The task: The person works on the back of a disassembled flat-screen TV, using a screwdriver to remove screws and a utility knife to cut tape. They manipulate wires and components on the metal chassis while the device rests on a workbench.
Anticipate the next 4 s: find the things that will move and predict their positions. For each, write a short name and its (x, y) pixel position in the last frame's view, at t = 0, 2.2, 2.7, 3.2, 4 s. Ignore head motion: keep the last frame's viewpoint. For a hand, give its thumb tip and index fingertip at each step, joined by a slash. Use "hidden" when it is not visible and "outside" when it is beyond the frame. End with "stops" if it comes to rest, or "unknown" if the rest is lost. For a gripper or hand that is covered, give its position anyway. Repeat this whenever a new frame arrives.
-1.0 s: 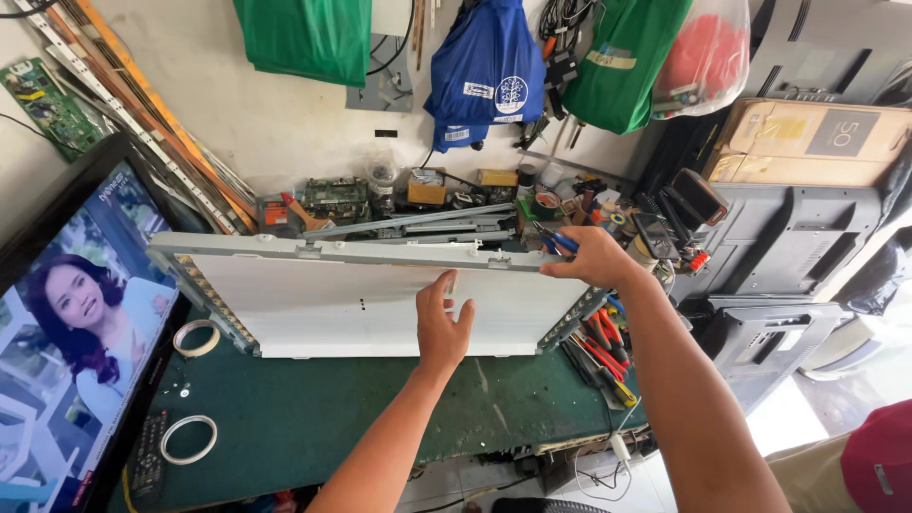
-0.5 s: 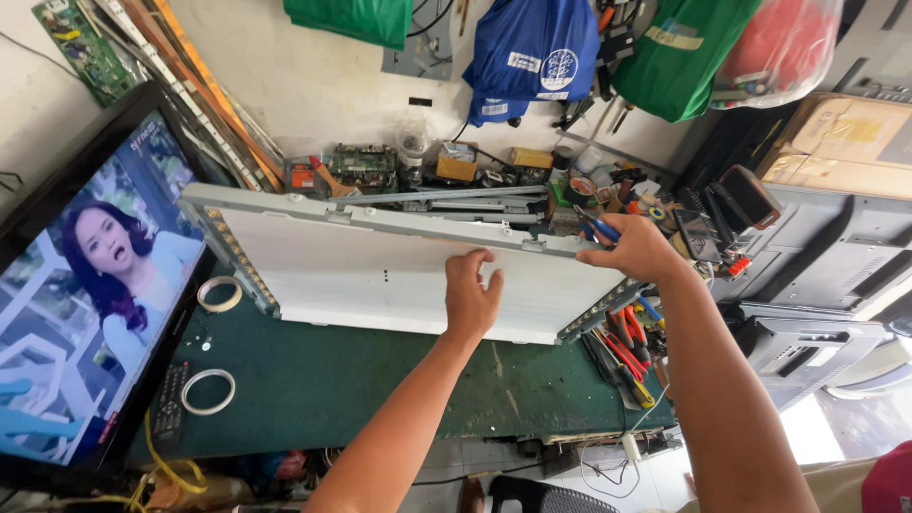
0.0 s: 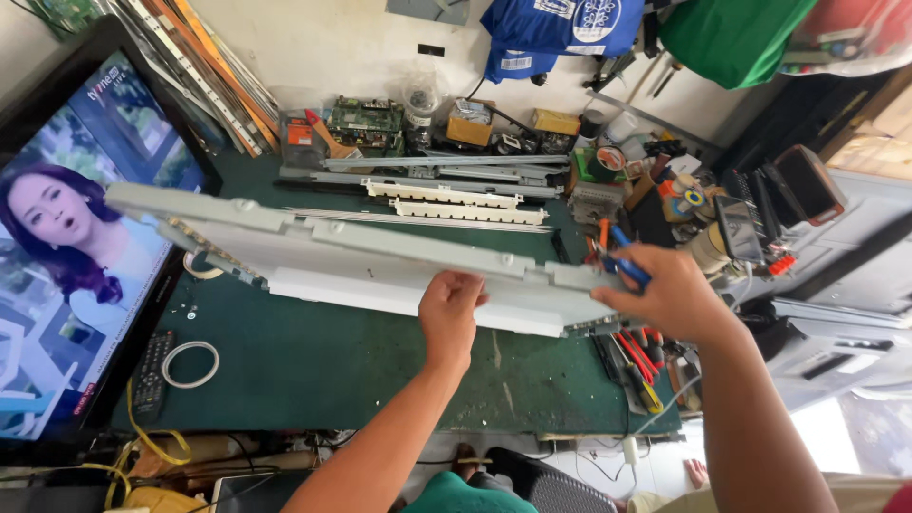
grey metal TV chassis panel: (373, 265) (392, 403) (381, 421) (367, 466) (380, 431)
blue-handled cutting pliers: (620, 265) (496, 323) (476, 315) (470, 320) (482, 320)
left hand: (478, 285)/(474, 288) (428, 495)/(428, 465) outside/(393, 500) outside outside
right hand: (603, 305)/(620, 288) (498, 340)/(485, 329) (485, 331)/(464, 321) (482, 333)/(463, 333) (490, 335)/(467, 330)

